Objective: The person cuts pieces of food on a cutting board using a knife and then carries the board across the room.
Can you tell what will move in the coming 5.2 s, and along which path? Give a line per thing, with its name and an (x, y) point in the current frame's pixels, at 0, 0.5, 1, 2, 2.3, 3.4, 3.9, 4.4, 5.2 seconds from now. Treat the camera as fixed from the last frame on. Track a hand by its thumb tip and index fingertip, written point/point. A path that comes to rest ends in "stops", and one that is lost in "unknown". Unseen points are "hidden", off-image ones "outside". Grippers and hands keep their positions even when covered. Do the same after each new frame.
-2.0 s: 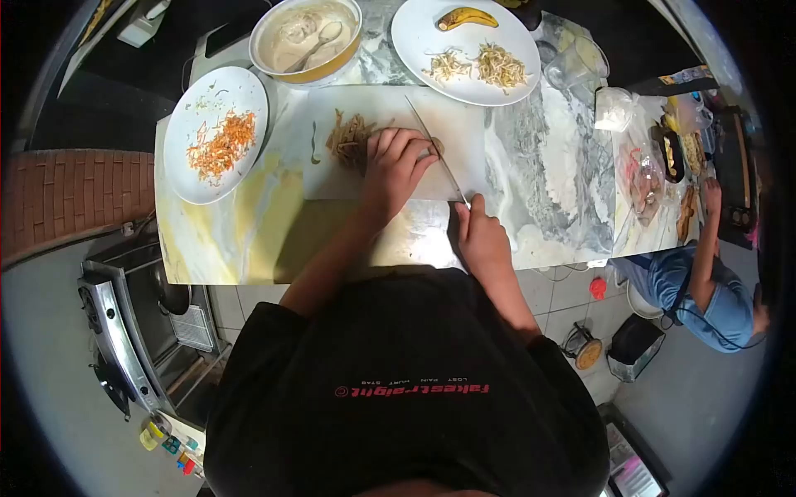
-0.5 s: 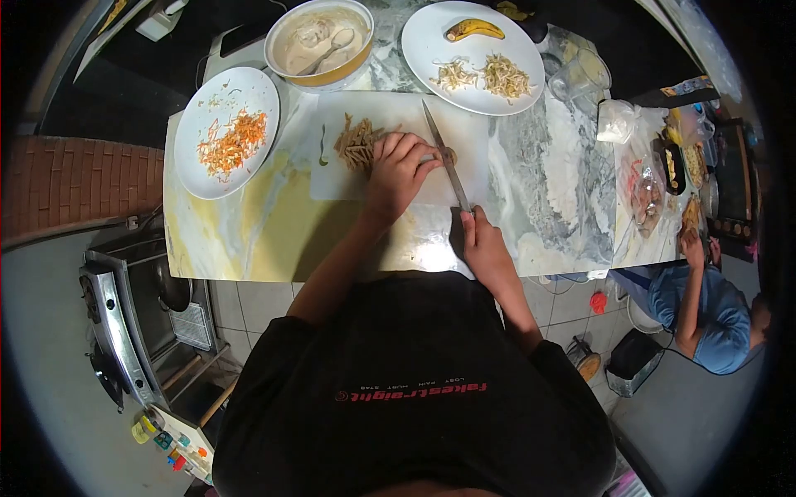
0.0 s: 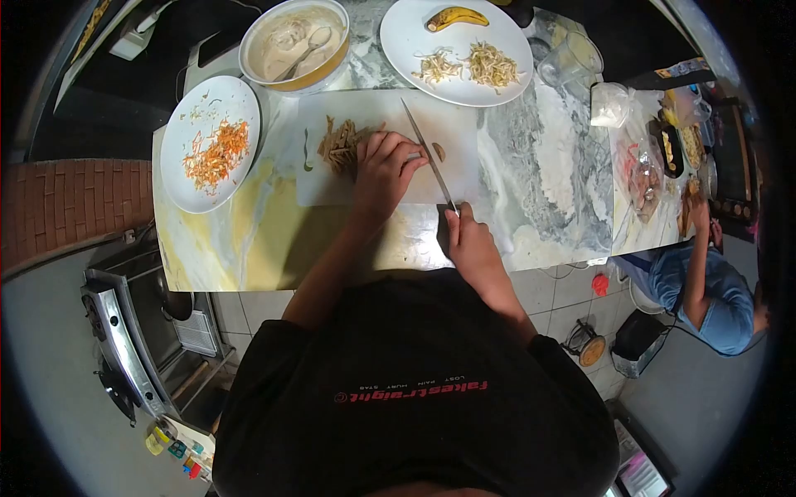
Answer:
kitchen knife with black handle: (438, 174) (433, 173) (442, 177) (440, 174) (438, 176) (443, 169) (461, 168) (461, 186) (455, 199)
left hand: (425, 163)/(420, 152) (423, 160)/(415, 148) (426, 162)/(419, 148) (421, 160)/(417, 153) (420, 159)/(416, 155) (423, 164)/(419, 155) (425, 159)/(423, 136) (405, 131)/(402, 127) (424, 192)/(423, 162)
right hand: (448, 211)/(458, 218) (447, 207)/(461, 211) (455, 211)/(463, 215) (453, 207)/(459, 214) (450, 206)/(455, 216) (464, 203)/(464, 209) (484, 201)/(481, 230) (483, 218)/(483, 246) (474, 241)/(477, 242)

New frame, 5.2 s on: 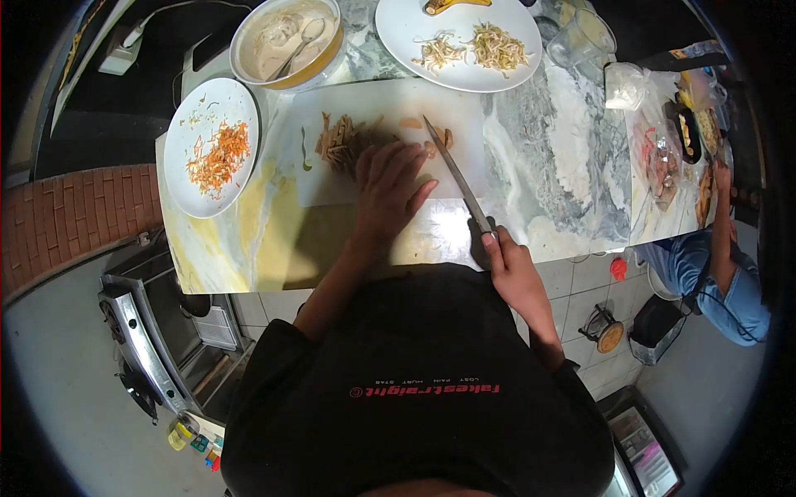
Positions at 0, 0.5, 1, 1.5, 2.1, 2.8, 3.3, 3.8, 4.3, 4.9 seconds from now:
right hand: (486, 236)/(489, 235) (484, 237)/(490, 245) (485, 235)/(493, 237) (486, 233)/(496, 231) (484, 231)/(492, 236) (482, 231)/(493, 225) (476, 222)/(478, 217) (492, 236)/(497, 234) (489, 231)/(496, 238) (484, 230)/(493, 227)

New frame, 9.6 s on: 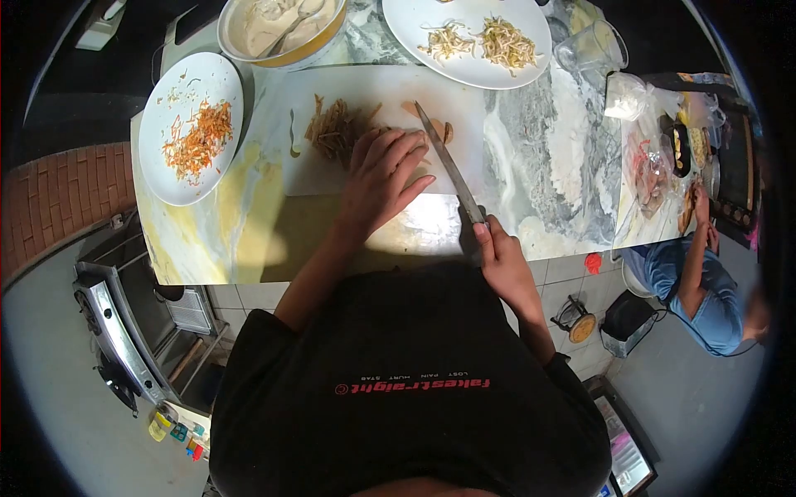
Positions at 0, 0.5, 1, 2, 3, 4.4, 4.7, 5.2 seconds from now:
thin oval sausage slice: (409, 108) (409, 108) (409, 108) (409, 108) (409, 108) (422, 106) (426, 127) (418, 127)
left hand: (424, 180)/(427, 146) (424, 179)/(424, 143) (427, 181)/(427, 147) (426, 180)/(426, 146) (423, 175)/(420, 144) (427, 136)/(424, 105) (432, 165)/(432, 141) (412, 153)/(413, 135)

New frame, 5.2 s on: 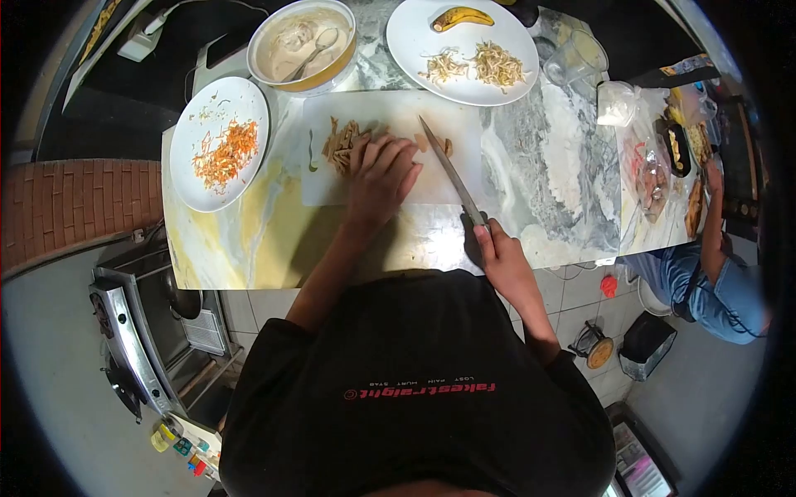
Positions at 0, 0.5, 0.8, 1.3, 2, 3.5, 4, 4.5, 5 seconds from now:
kitchen knife with black handle: (460, 189) (448, 181) (447, 180) (446, 178) (443, 177) (449, 181) (451, 176) stops
left hand: (416, 167)/(416, 150) (422, 173)/(420, 149) (423, 173)/(421, 147) (423, 173)/(421, 148) (420, 169)/(412, 146) (427, 177)/(421, 148) stops
right hand: (478, 226)/(484, 223) (463, 217)/(470, 219) (461, 218)/(469, 219) (460, 216)/(470, 218) (456, 213)/(464, 221) (463, 219)/(470, 228) (462, 215)/(471, 222) (458, 215)/(466, 223) (456, 213)/(464, 218)

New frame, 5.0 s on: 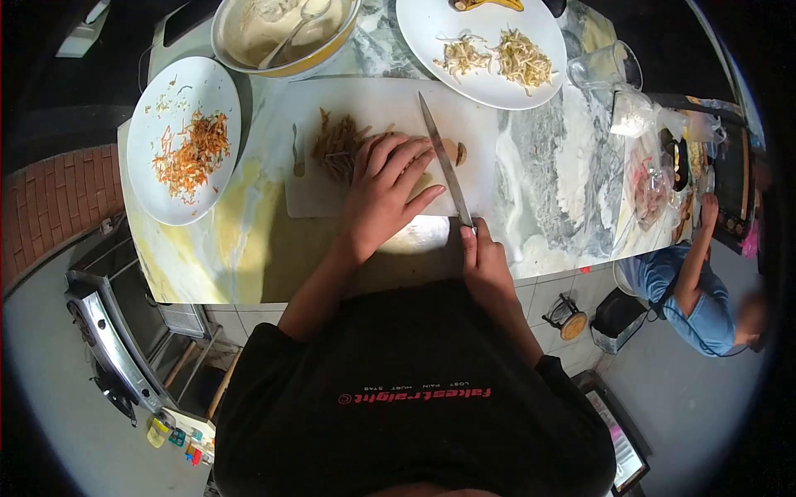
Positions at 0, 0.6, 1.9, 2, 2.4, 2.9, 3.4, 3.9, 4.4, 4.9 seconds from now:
kitchen knife with black handle: (453, 181) (453, 181) (471, 216) (472, 215) (460, 213) (483, 199) (483, 194) (473, 202) (465, 197) (458, 191)
small brown sausage end: (460, 153) (460, 153) (460, 153) (460, 153) (460, 153) (465, 152) (476, 151) stops
left hand: (438, 188)/(429, 155) (435, 186)/(435, 157) (435, 185)/(436, 156) (429, 178)/(428, 151) (421, 175)/(422, 156) (430, 182)/(429, 171) (442, 189)/(447, 172) (435, 183)/(440, 159) (438, 188)/(443, 169) (439, 190)/(442, 170)
right hand: (465, 228)/(469, 228) (466, 225)/(464, 221) (484, 260)/(487, 255) (483, 259)/(488, 253) (478, 258)/(479, 248) (495, 249)/(498, 245) (492, 246)/(497, 248) (485, 248)/(490, 244) (477, 243)/(483, 241) (469, 239)/(475, 240)

